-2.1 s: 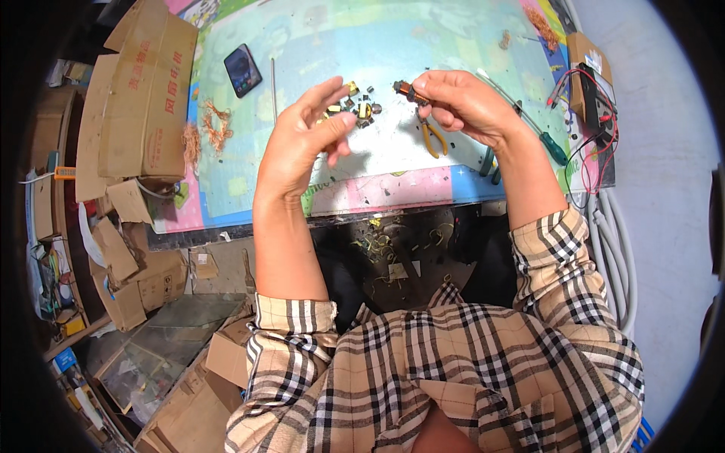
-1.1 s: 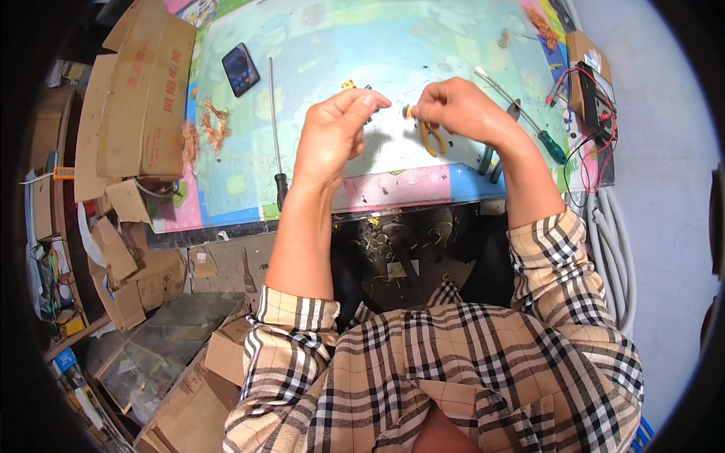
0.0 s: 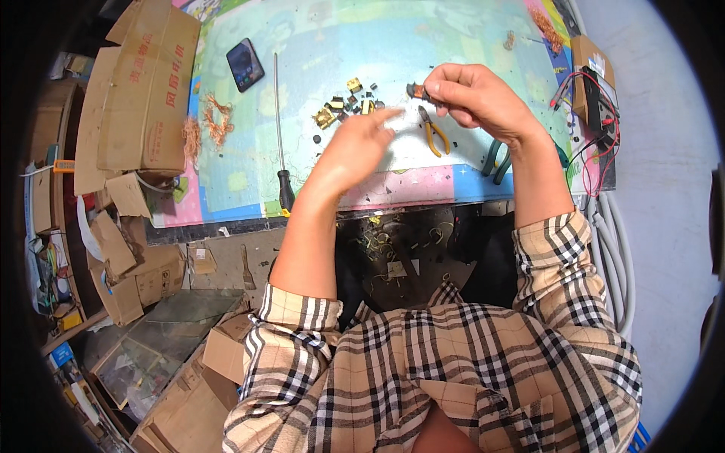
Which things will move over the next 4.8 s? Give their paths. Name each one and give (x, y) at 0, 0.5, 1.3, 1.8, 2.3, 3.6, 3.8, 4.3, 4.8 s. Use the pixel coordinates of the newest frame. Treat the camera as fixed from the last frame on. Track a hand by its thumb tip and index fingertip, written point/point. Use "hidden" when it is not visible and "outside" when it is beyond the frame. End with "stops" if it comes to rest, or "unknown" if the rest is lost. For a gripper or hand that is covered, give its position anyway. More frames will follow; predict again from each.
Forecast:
small black transformer bobbin with copper winding: (421, 92) (426, 155) (437, 110) (427, 141) (423, 122) (430, 89) (421, 128) (423, 104) (424, 101)
small coil of thin copper wire: hidden (395, 97) (387, 102) (384, 89) (390, 80) (412, 123) (388, 93) (414, 113) (418, 113)
left hand: (396, 132)/(407, 113) (389, 126)/(405, 105) (390, 132)/(395, 102) (396, 133)/(406, 104) (396, 130)/(410, 101) (407, 149)/(416, 122) (398, 133)/(404, 104) (406, 147)/(419, 119) (404, 145)/(421, 126)
right hand: (430, 89)/(430, 102) (430, 132)/(439, 141) (437, 105)/(438, 115) (431, 121)/(438, 131) (432, 110)/(436, 123) (434, 87)/(434, 98) (428, 108)/(429, 119) (426, 102)/(432, 112) (429, 92)/(431, 107)

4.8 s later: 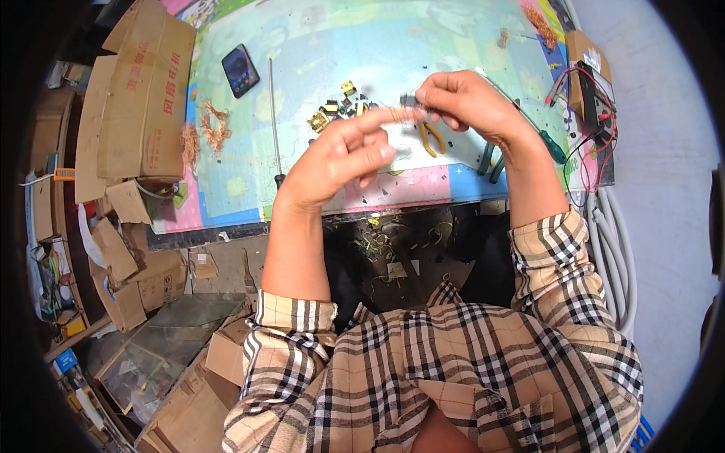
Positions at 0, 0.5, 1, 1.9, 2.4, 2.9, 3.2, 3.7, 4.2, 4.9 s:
small black transformer bobbin with copper winding: (413, 102) (436, 69) (425, 71) (480, 47) (545, 50) (461, 52) (407, 78) (385, 88) (374, 96) (370, 92)
small coil of thin copper wire: (407, 114) (366, 105) (362, 94) (353, 97) (251, 110) (216, 112) hidden hidden hidden hidden
left hand: (393, 147)/(410, 128) (364, 119)/(379, 112) (357, 119)/(368, 97) (354, 115)/(364, 100) (238, 108)/(258, 107) (241, 112)/(223, 105) (351, 97)/(360, 91) (379, 103)/(381, 101) (379, 102)/(381, 95) (369, 102)/(368, 83)
right hand: (418, 92)/(421, 107) (444, 58)/(441, 75) (436, 61)/(421, 73) (486, 43)/(471, 45) (543, 48)/(533, 45) (471, 50)/(463, 56) (424, 75)/(411, 79) (399, 93)/(391, 87) (390, 109)/(390, 89) (387, 106)/(389, 86)

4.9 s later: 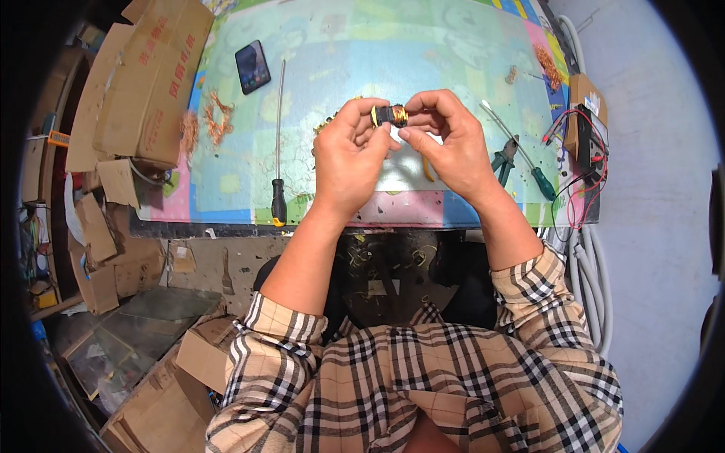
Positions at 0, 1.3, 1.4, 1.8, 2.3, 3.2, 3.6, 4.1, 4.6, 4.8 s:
left hand: (388, 123)/(388, 105) (383, 128)/(381, 111) (383, 129)/(381, 110) (385, 128)/(383, 112) (381, 126)/(382, 116) (384, 125)/(394, 122) (385, 127)/(395, 124) (384, 128)/(391, 122) stops
right hand: (404, 130)/(408, 112) (407, 128)/(407, 106) (407, 128)/(408, 106) (408, 126)/(408, 105) (406, 129)/(410, 107) (416, 123)/(412, 107) (417, 123)/(414, 117) (416, 121)/(413, 118) (422, 121)/(422, 119) (425, 117)/(425, 115)

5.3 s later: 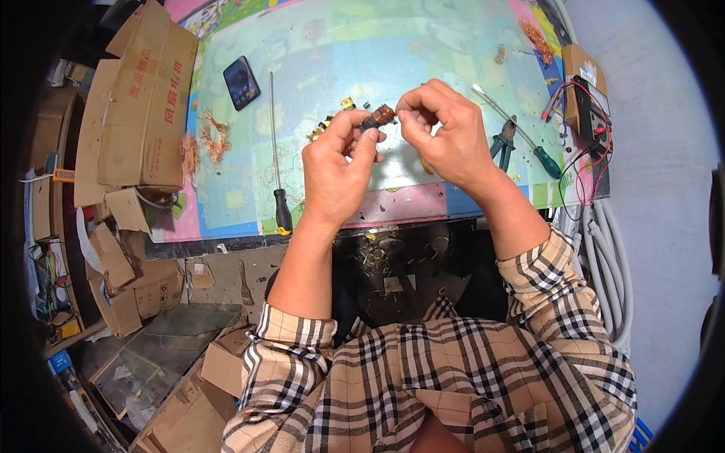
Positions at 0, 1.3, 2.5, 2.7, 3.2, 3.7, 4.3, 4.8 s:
small black transformer bobbin with copper winding: (378, 118) (381, 118) (377, 112) (370, 108) (375, 111) (382, 116) (383, 124) (382, 134)
left hand: (373, 132)/(374, 121) (364, 130)/(368, 112) (370, 128)/(381, 117) (369, 123)/(389, 115) (363, 122)/(370, 125) (360, 121)/(365, 120) (363, 127)/(361, 123) (365, 133)/(364, 137)
right hand: (405, 115)/(405, 113) (403, 122)/(407, 122) (388, 131)/(385, 108) (383, 126)/(380, 105) (384, 126)/(381, 106) (389, 128)/(387, 107) (390, 134)/(387, 113) (390, 144)/(384, 123)

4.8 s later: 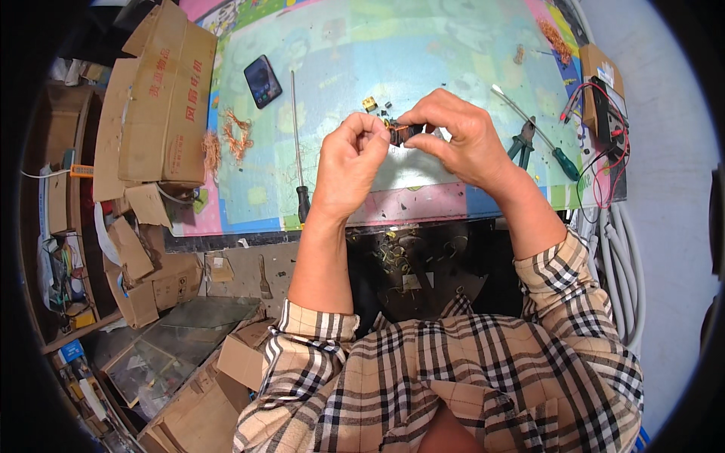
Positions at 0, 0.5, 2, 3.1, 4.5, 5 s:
small black transformer bobbin with copper winding: (403, 133) (406, 132) (420, 135) (432, 111) (413, 135) (421, 127)
left hand: (387, 132)/(386, 135) (385, 131)/(384, 129) (345, 131)/(350, 137) (373, 124)/(379, 123) (380, 123)/(384, 122) (384, 133)/(383, 137)
right hand: (411, 143)/(405, 122) (417, 140)/(410, 120) (425, 147)/(421, 131) (446, 108)/(425, 112) (420, 138)/(413, 132) (423, 139)/(416, 120)

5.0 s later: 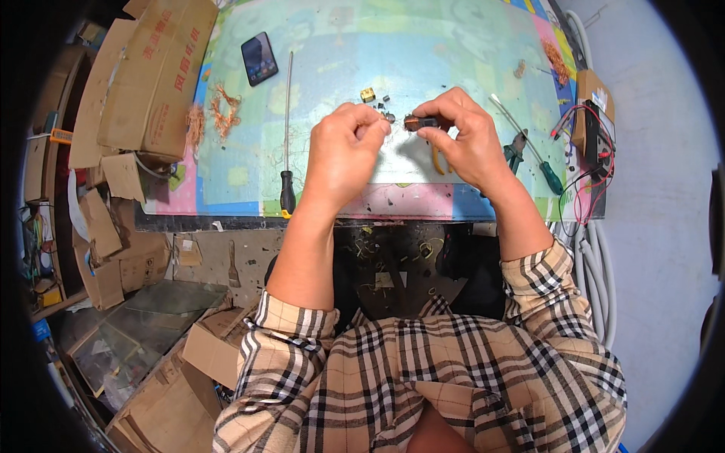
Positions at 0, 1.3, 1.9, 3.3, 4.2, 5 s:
left hand: (383, 123)/(381, 127) (395, 133)/(390, 131) (350, 107)/(353, 111) (382, 111)/(390, 117) (389, 109)/(390, 120) (402, 129)/(402, 133)
right hand: (421, 135)/(417, 115) (424, 138)/(418, 118) (423, 134)/(419, 121) (433, 116)/(422, 112) (430, 123)/(424, 110) (434, 138)/(424, 125)

